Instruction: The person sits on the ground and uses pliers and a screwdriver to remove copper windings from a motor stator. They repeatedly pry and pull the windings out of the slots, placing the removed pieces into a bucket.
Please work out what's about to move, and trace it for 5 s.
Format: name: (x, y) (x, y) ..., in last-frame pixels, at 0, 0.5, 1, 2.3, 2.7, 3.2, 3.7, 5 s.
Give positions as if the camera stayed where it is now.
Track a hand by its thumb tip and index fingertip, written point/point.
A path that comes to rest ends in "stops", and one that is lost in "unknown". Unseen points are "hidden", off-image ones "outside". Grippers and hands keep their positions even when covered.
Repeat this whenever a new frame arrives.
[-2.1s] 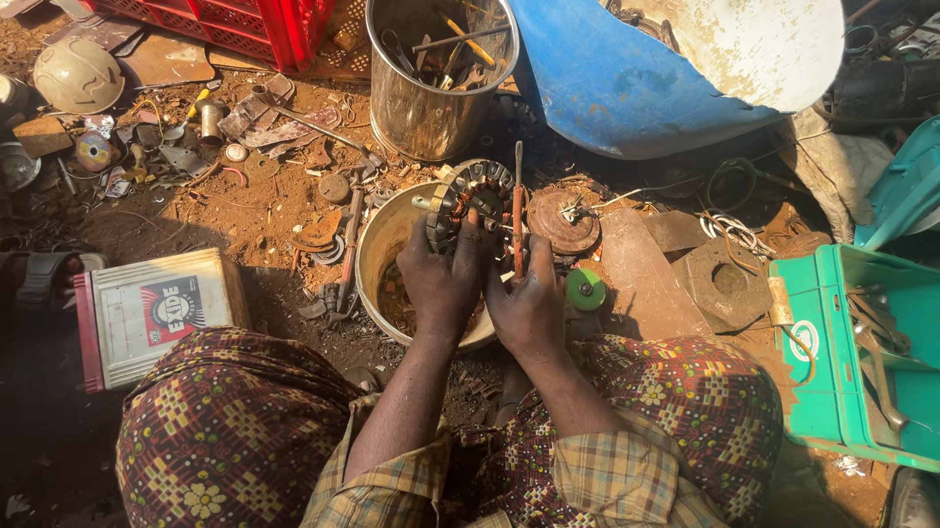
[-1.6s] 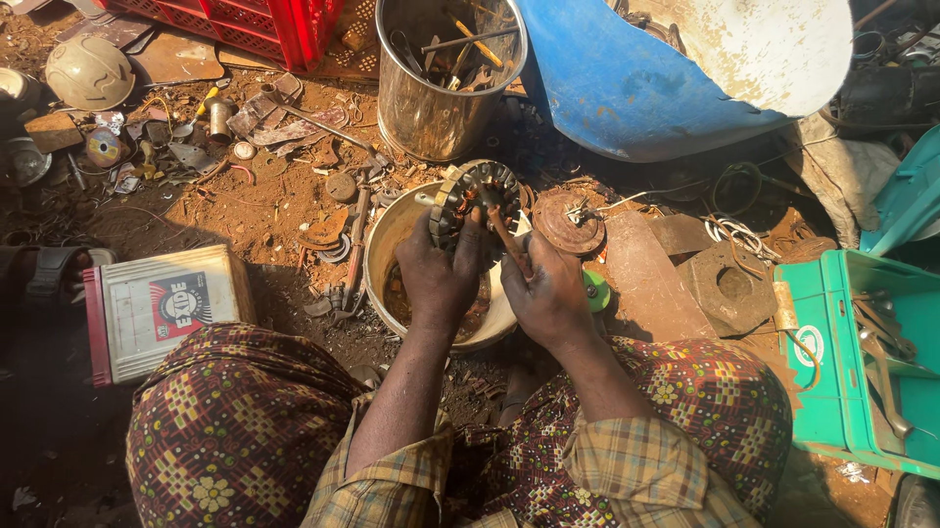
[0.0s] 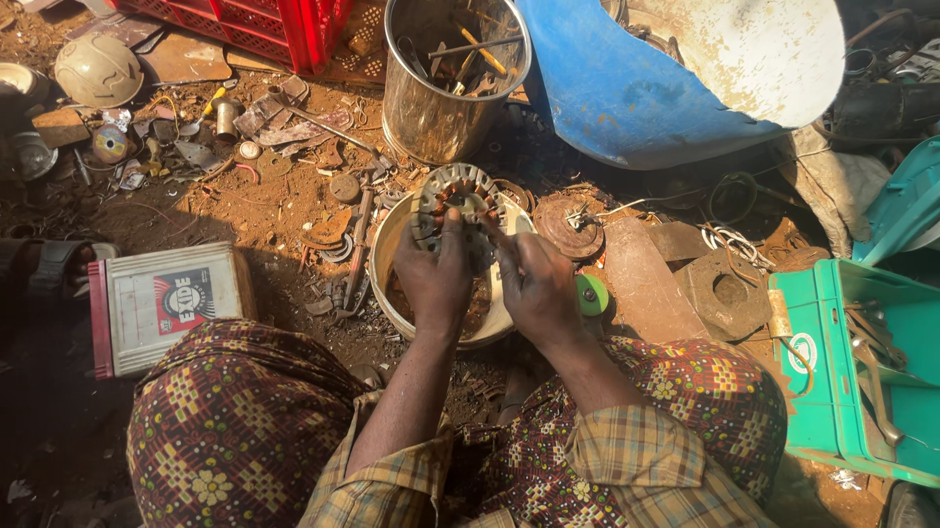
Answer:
round motor stator with copper windings: (458, 208) (468, 205) (472, 204) (489, 199) (484, 200) (429, 189) (435, 201) (451, 207)
screwdriver with orange-red handle: (504, 246) (527, 230) (521, 217) (542, 252) (502, 248) (525, 211) (528, 284) (518, 279)
left hand: (454, 213)/(452, 219) (467, 210)/(459, 215) (479, 215)/(467, 217) (487, 206)/(470, 210) (475, 208)/(452, 190) (416, 180)/(410, 181) (420, 191)/(419, 193) (442, 200)/(434, 200)
right hand: (498, 251)/(503, 241) (504, 241)/(505, 259) (503, 244)/(506, 259) (525, 242)/(512, 261) (491, 257)/(496, 276) (517, 237)/(526, 230) (552, 315)/(535, 284) (537, 304)/(520, 287)

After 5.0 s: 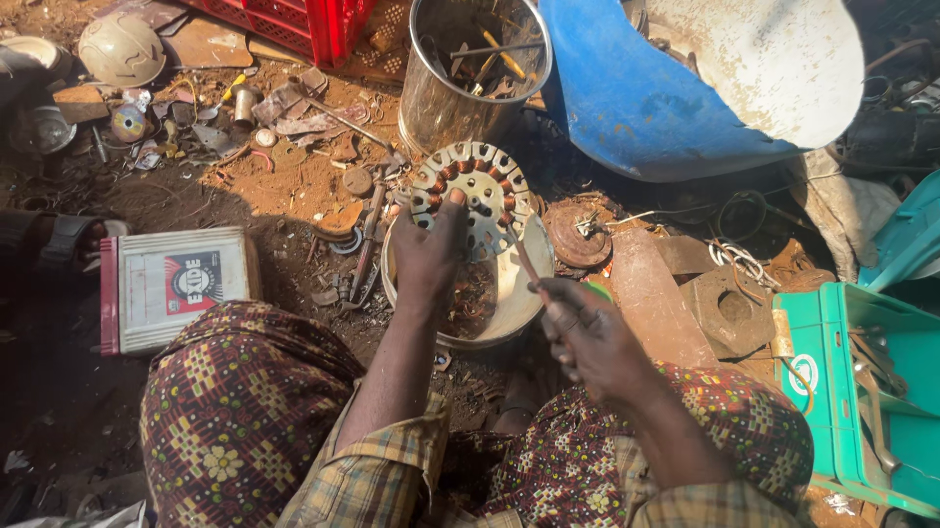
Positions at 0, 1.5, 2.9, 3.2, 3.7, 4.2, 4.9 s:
round motor stator with copper windings: (470, 199) (480, 224) (475, 212) (489, 200) (503, 201) (501, 193) (500, 184)
screwdriver with orange-red handle: (533, 276) (567, 313) (496, 314) (586, 287) (557, 192) (555, 191) (561, 172)
left hand: (462, 192)/(453, 192) (469, 184)/(468, 191) (463, 157)/(434, 173) (465, 147)/(452, 163) (499, 148)/(468, 168) (500, 141)/(465, 161) (479, 131)/(458, 148)
right hand: (551, 302)/(534, 284) (580, 349)/(572, 303) (493, 367)/(493, 369) (538, 334)/(549, 342) (519, 217)/(526, 234) (518, 220)/(519, 233) (525, 208)/(530, 211)

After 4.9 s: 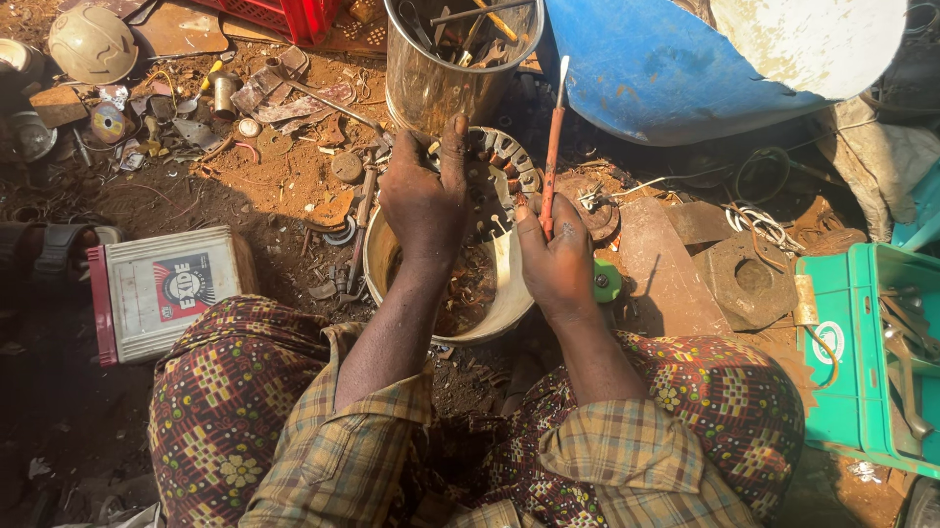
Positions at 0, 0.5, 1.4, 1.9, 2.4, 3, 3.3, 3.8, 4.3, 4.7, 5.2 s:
round motor stator with copper windings: (486, 182) (484, 183) (492, 188) (491, 186) (476, 191) (479, 204) (479, 207) (473, 207) (482, 214) (489, 216) (480, 193)
screwdriver with orange-red handle: (551, 164) (547, 171) (557, 196) (563, 172) (594, 135) (543, 150) (527, 158) (529, 145) (522, 141) (539, 142) (594, 159)
left hand: (458, 128)/(439, 147) (463, 128)/(440, 154) (490, 138)/(452, 154) (473, 135)/(448, 160) (433, 133)/(481, 153) (449, 141)/(492, 167) (454, 145)/(495, 171) (454, 148)/(493, 176) (466, 144)/(512, 172) (471, 149)/(507, 176) (444, 132)/(445, 160)
right hand: (515, 205)/(521, 207) (507, 210)/(519, 217) (527, 213)/(526, 217) (523, 210)/(525, 217) (535, 209)/(536, 187) (504, 215)/(514, 193) (505, 213)/(511, 196) (501, 220)/(506, 197) (509, 231)/(521, 170) (517, 230)/(525, 178) (542, 208)/(552, 229)

